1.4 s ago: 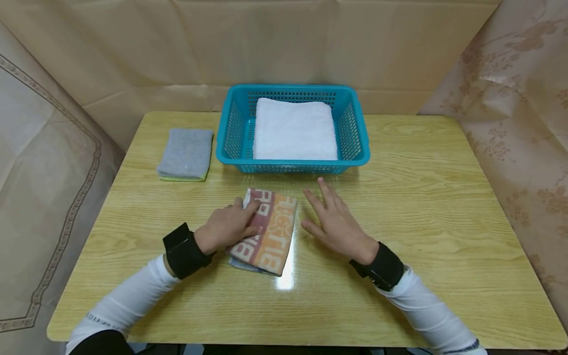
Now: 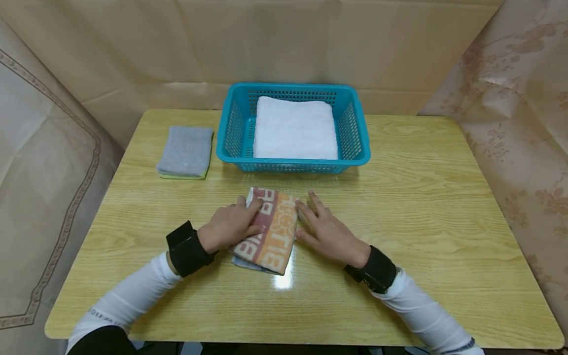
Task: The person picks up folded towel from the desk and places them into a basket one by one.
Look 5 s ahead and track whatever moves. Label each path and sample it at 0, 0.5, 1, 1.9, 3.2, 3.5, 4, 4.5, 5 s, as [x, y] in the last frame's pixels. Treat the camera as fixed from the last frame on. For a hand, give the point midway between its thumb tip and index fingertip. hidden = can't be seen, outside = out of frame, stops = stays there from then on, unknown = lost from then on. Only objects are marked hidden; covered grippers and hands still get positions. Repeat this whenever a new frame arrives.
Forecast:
orange and maroon lettered towel: [267, 231] [268, 230] [270, 230] [273, 231] [276, 233] [277, 236] [282, 237] [280, 232] [279, 234]
left hand: [264, 215] [263, 215] [264, 214] [267, 207] [269, 212] [273, 215] [273, 215] [277, 232] [276, 236]
right hand: [298, 216] [294, 220] [291, 224] [288, 229] [294, 222] [291, 225] [294, 221] [295, 223] [288, 229]

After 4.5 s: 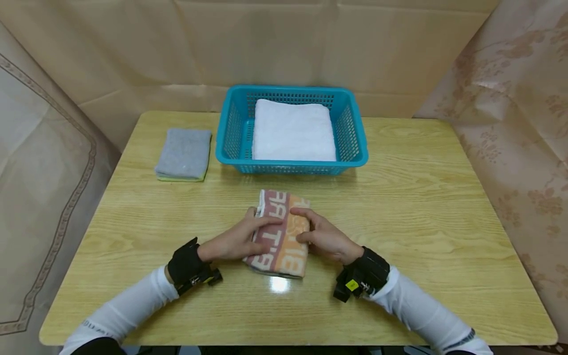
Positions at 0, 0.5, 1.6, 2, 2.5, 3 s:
orange and maroon lettered towel: [280, 234] [278, 235] [290, 214] [292, 192] [295, 169] [299, 148]
left hand: [277, 233] [276, 237] [282, 218] [281, 198] [284, 175] [287, 156]
right hand: [294, 224] [287, 231] [303, 214] [305, 197] [306, 178] [310, 158]

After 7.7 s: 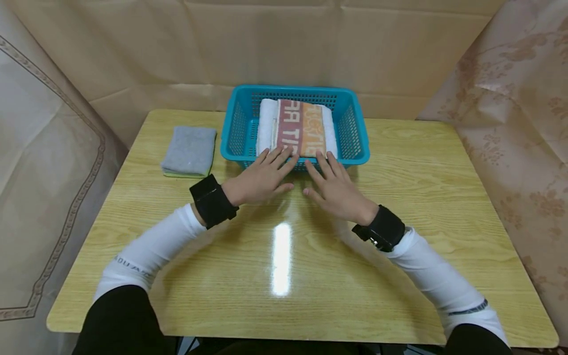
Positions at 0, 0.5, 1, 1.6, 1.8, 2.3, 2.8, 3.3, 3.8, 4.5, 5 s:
right hand: [306, 175] [305, 188] [302, 199] [301, 202] unknown

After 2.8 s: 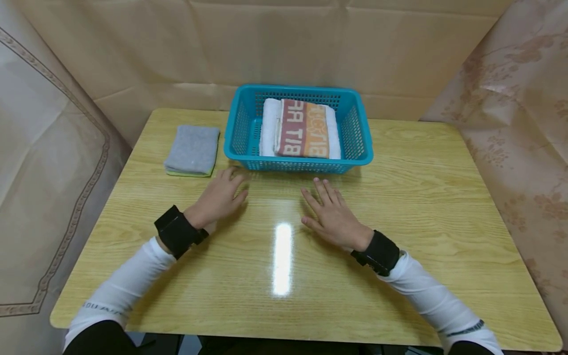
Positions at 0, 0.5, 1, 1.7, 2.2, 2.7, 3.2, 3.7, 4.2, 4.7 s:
gray towel with green edge: [193, 151] [193, 151] [193, 151] [193, 150] [193, 152] [191, 158] [191, 162] [193, 169] [198, 178] [202, 187]
left hand: [248, 185] [225, 161] [210, 139] [205, 147] [204, 151] [202, 156] [202, 163] [203, 170] [205, 177] [207, 186]

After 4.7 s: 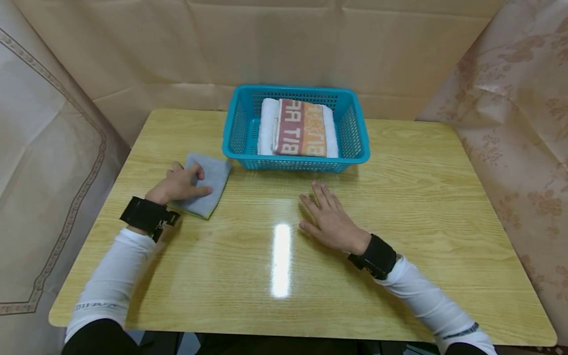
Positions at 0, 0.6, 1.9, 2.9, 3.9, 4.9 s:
gray towel with green edge: [201, 185] [208, 192] [236, 206] [248, 211] [258, 212] [270, 216]
left hand: [206, 185] [213, 191] [232, 204] [245, 209] [256, 211] [262, 199]

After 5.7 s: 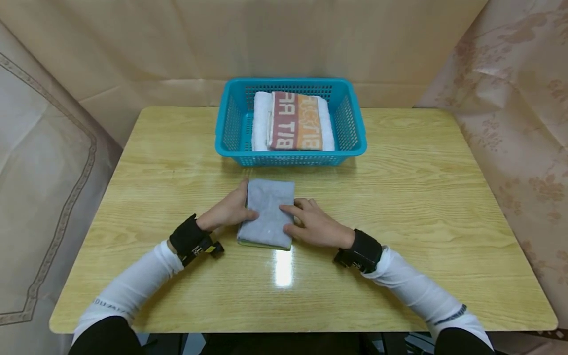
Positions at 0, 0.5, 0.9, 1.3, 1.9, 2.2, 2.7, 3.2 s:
gray towel with green edge: [267, 214] [269, 220] [271, 225] [276, 220] [278, 216] [279, 211] [283, 196] [291, 170]
left hand: [256, 195] [263, 201] [271, 205] [274, 204] [275, 207] [274, 202] [275, 187] [283, 160]
right hand: [283, 216] [284, 220] [282, 221] [288, 214] [290, 211] [291, 207] [296, 193] [305, 167]

